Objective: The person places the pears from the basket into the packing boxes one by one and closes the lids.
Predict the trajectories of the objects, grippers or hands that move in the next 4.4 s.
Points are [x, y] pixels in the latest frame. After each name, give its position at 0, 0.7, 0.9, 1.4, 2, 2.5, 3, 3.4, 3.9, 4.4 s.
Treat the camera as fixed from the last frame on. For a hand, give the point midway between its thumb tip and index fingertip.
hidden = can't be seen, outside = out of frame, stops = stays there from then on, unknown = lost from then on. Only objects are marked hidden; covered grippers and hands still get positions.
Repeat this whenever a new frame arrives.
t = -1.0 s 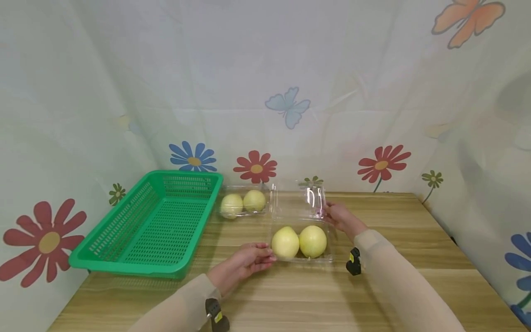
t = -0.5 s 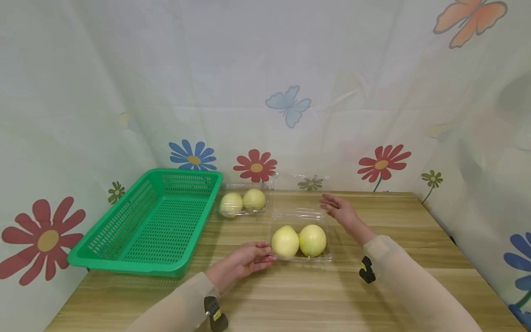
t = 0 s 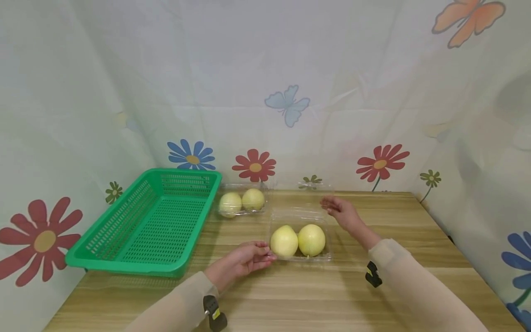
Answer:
left hand: [265, 246] [266, 245] [266, 245] [264, 242] [268, 247] [267, 248] [263, 241] [274, 236] [278, 242] [278, 242]
right hand: [317, 203] [321, 215] [322, 220] [324, 226] [324, 228] [324, 228] [324, 228] [323, 228] [323, 229] [334, 227]

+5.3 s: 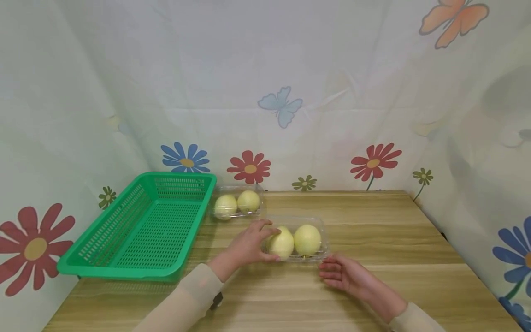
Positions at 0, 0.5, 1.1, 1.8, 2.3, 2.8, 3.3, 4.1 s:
clear plastic box with two pears: [295, 240] [295, 240] [295, 240] [294, 239] [294, 235] [294, 229] [293, 222] [291, 209]
left hand: [274, 243] [274, 243] [269, 234] [247, 246] [245, 250] [246, 252] stops
right hand: [318, 257] [316, 256] [316, 255] [314, 252] [312, 247] [311, 241] [310, 232] [307, 219]

